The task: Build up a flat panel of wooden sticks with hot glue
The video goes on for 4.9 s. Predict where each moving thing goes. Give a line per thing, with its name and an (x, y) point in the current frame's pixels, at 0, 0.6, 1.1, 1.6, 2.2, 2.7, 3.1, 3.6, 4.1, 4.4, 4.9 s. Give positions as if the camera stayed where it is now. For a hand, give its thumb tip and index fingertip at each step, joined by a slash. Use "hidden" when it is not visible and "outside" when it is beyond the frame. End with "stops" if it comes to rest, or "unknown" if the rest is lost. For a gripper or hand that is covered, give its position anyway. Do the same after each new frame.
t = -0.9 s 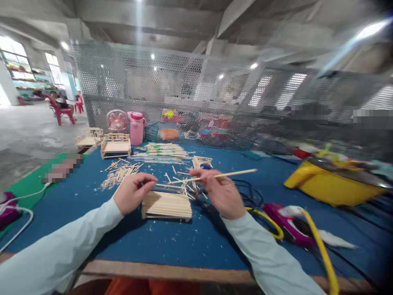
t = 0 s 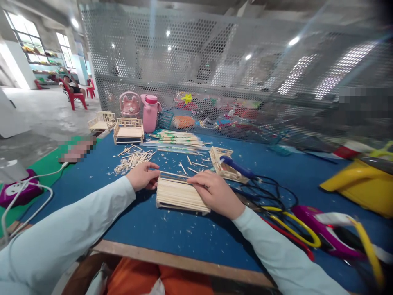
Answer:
thin wooden stick: (181, 180) (180, 181) (180, 182) (190, 184) (198, 187) (203, 180) (193, 177) (178, 185) (211, 202) (211, 201) (222, 214)
blue-handled cutting pliers: hidden hidden hidden hidden hidden hidden hidden (224, 196) (233, 169) (246, 176) (258, 176)
left hand: (162, 172)/(160, 168) (165, 175)/(160, 169) (161, 171)/(159, 163) (194, 205)/(186, 195) (193, 205)/(184, 198) (199, 186)/(203, 175) (190, 180)/(187, 183) (189, 185)/(189, 186) (209, 202)/(208, 213) (209, 200)/(205, 217) (223, 214)/(213, 231)
right hand: (193, 182)/(185, 184) (194, 183)/(184, 185) (193, 185)/(184, 186) (192, 187)/(183, 188) (208, 189)/(206, 193) (212, 181)/(204, 180) (224, 173)/(217, 164) (237, 207)/(235, 210) (250, 206)/(254, 215) (245, 259)/(232, 192) (240, 237)/(222, 163)

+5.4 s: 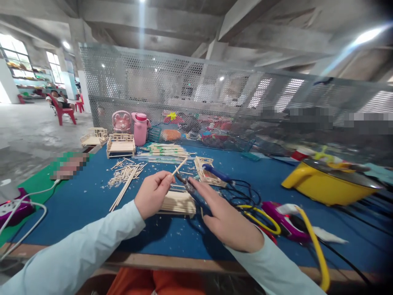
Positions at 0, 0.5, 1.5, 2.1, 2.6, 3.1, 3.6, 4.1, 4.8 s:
thin wooden stick: (174, 172) (176, 178) (164, 173) (154, 178) (152, 175) (185, 197) (169, 193) (166, 192) (169, 194)
blue-handled cutting pliers: (192, 190) (189, 193) (206, 198) (197, 220) stops
left hand: (173, 175)/(174, 185) (174, 180)/(175, 192) (162, 177)/(171, 178) (161, 184)/(155, 190) (156, 178)/(154, 181) (177, 199)/(185, 197) (149, 180)/(149, 183) (152, 181)/(148, 183) (151, 187)/(146, 188)
right hand: (209, 215)/(187, 179) (206, 213)/(183, 183) (214, 207)/(212, 191) (196, 198)/(192, 199) (202, 190)/(194, 184) (190, 203)/(184, 203) (190, 193)/(183, 195) (188, 194)/(180, 194) (192, 197)/(186, 195)

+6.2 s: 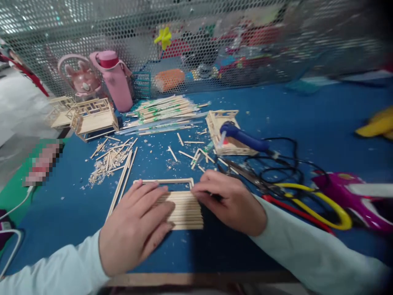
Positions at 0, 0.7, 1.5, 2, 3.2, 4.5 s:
thin wooden stick: (172, 193) (175, 195) (160, 184) (132, 161) (156, 227) (161, 222)
blue hot glue gun: (243, 138) (236, 134) (257, 118) (238, 159) (206, 156) (165, 169)
left hand: (162, 221)/(172, 208) (173, 219)/(177, 206) (159, 183)/(166, 187) (125, 173)/(132, 172) (145, 222)/(152, 220) (147, 217)/(151, 221)
right hand: (196, 191)/(192, 197) (231, 144)/(231, 124) (254, 122)/(247, 135) (244, 167)/(238, 172) (204, 163)/(220, 177) (161, 173)/(165, 175)

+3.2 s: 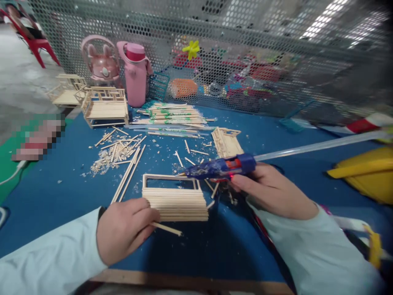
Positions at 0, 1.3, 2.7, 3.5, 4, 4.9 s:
thin wooden stick: (161, 227) (163, 223) (175, 200) (171, 186) (171, 186) (175, 188)
blue hot glue gun: (222, 168) (177, 172) (242, 151) (248, 156) stops
left hand: (151, 220)/(158, 219) (152, 216)/(154, 220) (156, 196)/(167, 188) (120, 167)/(133, 153) (129, 184)/(145, 185) (132, 186)/(146, 186)
right hand: (228, 175)/(232, 190) (178, 175)/(177, 178) (254, 157)/(251, 137) (202, 184)/(197, 189) (200, 183)/(197, 187) (204, 191)/(198, 191)

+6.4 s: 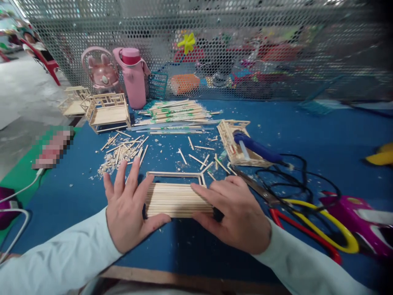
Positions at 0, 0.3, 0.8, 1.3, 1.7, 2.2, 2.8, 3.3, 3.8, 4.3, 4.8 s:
thin wooden stick: hidden hidden hidden (130, 177) (123, 146) (182, 192) (184, 183) (181, 183) (183, 184) (183, 184) (183, 176)
left hand: (169, 213)/(153, 177) (166, 212)/(157, 183) (167, 212)/(162, 184) (133, 176)/(128, 180) (122, 159)/(125, 163) (167, 196)/(169, 194) (137, 169)/(137, 157) (137, 178)/(146, 176) (145, 181)/(149, 181) (144, 186)/(148, 182) (139, 176)/(146, 158)
right hand: (195, 209)/(192, 187) (218, 197)/(207, 192) (212, 194)/(200, 190) (207, 200)/(192, 196) (205, 197)/(192, 194) (210, 198)/(199, 193) (218, 181)/(208, 182) (212, 181)/(202, 182) (212, 184)/(211, 188) (212, 185)/(207, 188) (216, 180)/(210, 182)

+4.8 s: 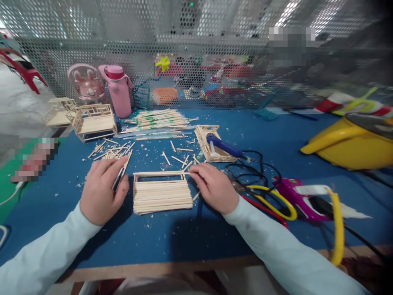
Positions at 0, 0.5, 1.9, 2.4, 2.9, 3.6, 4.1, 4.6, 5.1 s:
thin wooden stick: (166, 173) (151, 187) (180, 214) (206, 287) (175, 212) (168, 203) (170, 206) (181, 246) (138, 186)
blue-handled cutting pliers: hidden hidden (219, 195) (235, 217) (266, 208) (191, 205) (189, 205) (211, 189) (208, 194)
left hand: (127, 176)/(132, 159) (170, 186)/(174, 185) (166, 225)/(178, 217) outside/(207, 293) (174, 236)/(182, 232) (169, 212)/(169, 230) (170, 202)/(166, 223) (170, 255)/(195, 260) (143, 191)/(148, 181)
right hand: (192, 173)/(188, 176) (185, 187)/(175, 185) (224, 208)/(218, 216) unknown

